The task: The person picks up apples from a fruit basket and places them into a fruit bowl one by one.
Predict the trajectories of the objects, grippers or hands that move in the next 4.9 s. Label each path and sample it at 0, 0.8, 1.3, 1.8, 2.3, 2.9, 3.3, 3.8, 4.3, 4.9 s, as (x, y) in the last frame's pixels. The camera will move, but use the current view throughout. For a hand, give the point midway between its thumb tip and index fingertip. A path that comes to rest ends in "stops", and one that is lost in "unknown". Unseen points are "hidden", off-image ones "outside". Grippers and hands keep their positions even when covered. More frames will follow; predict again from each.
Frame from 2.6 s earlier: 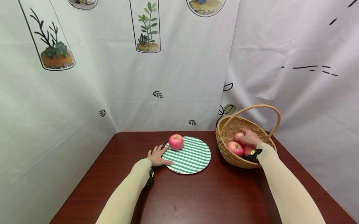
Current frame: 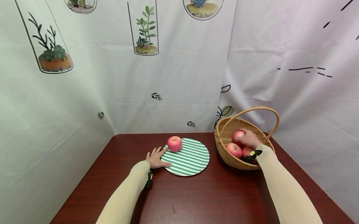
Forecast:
red apple: (238, 138) (239, 135) (240, 133) (239, 133) (239, 132) (238, 131) (239, 130) (240, 129) stops
right hand: (235, 134) (237, 131) (237, 129) (237, 128) (236, 128) (236, 126) (236, 125) stops

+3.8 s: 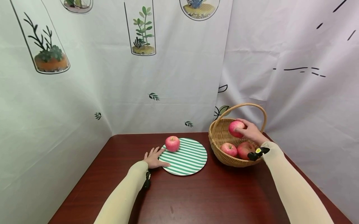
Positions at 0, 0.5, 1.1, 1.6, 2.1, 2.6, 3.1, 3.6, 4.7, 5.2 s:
red apple: (237, 129) (238, 129) (239, 129) (239, 130) (237, 131) (232, 133) (226, 134) (219, 134) (203, 133) (198, 132)
right hand: (234, 125) (235, 125) (236, 126) (235, 126) (234, 128) (228, 131) (221, 133) (215, 133) (197, 132) (193, 131)

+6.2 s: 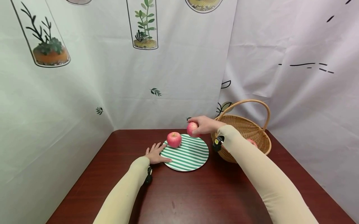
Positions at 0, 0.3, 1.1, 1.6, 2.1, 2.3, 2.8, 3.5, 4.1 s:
red apple: (193, 129) (192, 131) (191, 136) (191, 137) (191, 138) (191, 138) (190, 139) (190, 139) (188, 138)
right hand: (188, 128) (185, 130) (183, 136) (183, 137) (183, 138) (183, 139) (183, 140) (182, 138) (181, 137)

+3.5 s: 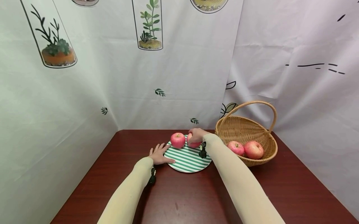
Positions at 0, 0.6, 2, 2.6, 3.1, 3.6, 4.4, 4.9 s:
right hand: (186, 139) (185, 137) (186, 135) (192, 135) (202, 135) (214, 136) (228, 133) (228, 129)

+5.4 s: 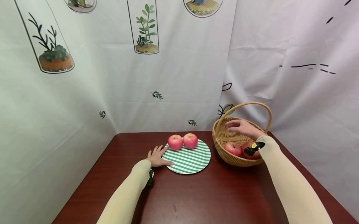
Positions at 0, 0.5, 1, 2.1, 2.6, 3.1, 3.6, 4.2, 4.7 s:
red apple: (250, 150) (250, 150) (250, 150) (250, 150) (250, 150) (251, 150) (251, 150) (249, 146) (248, 140)
right hand: (226, 128) (226, 130) (227, 134) (240, 147) (241, 148) (242, 146) (241, 146) (242, 145) (242, 138)

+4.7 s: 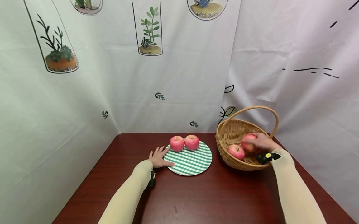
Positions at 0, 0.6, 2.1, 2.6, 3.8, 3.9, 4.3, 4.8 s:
red apple: (250, 143) (251, 139) (252, 132) (251, 130) (240, 130) (238, 130) (228, 132) (215, 135)
right hand: (244, 141) (247, 136) (246, 128) (246, 127) (232, 129) (231, 129) (221, 132) (208, 136)

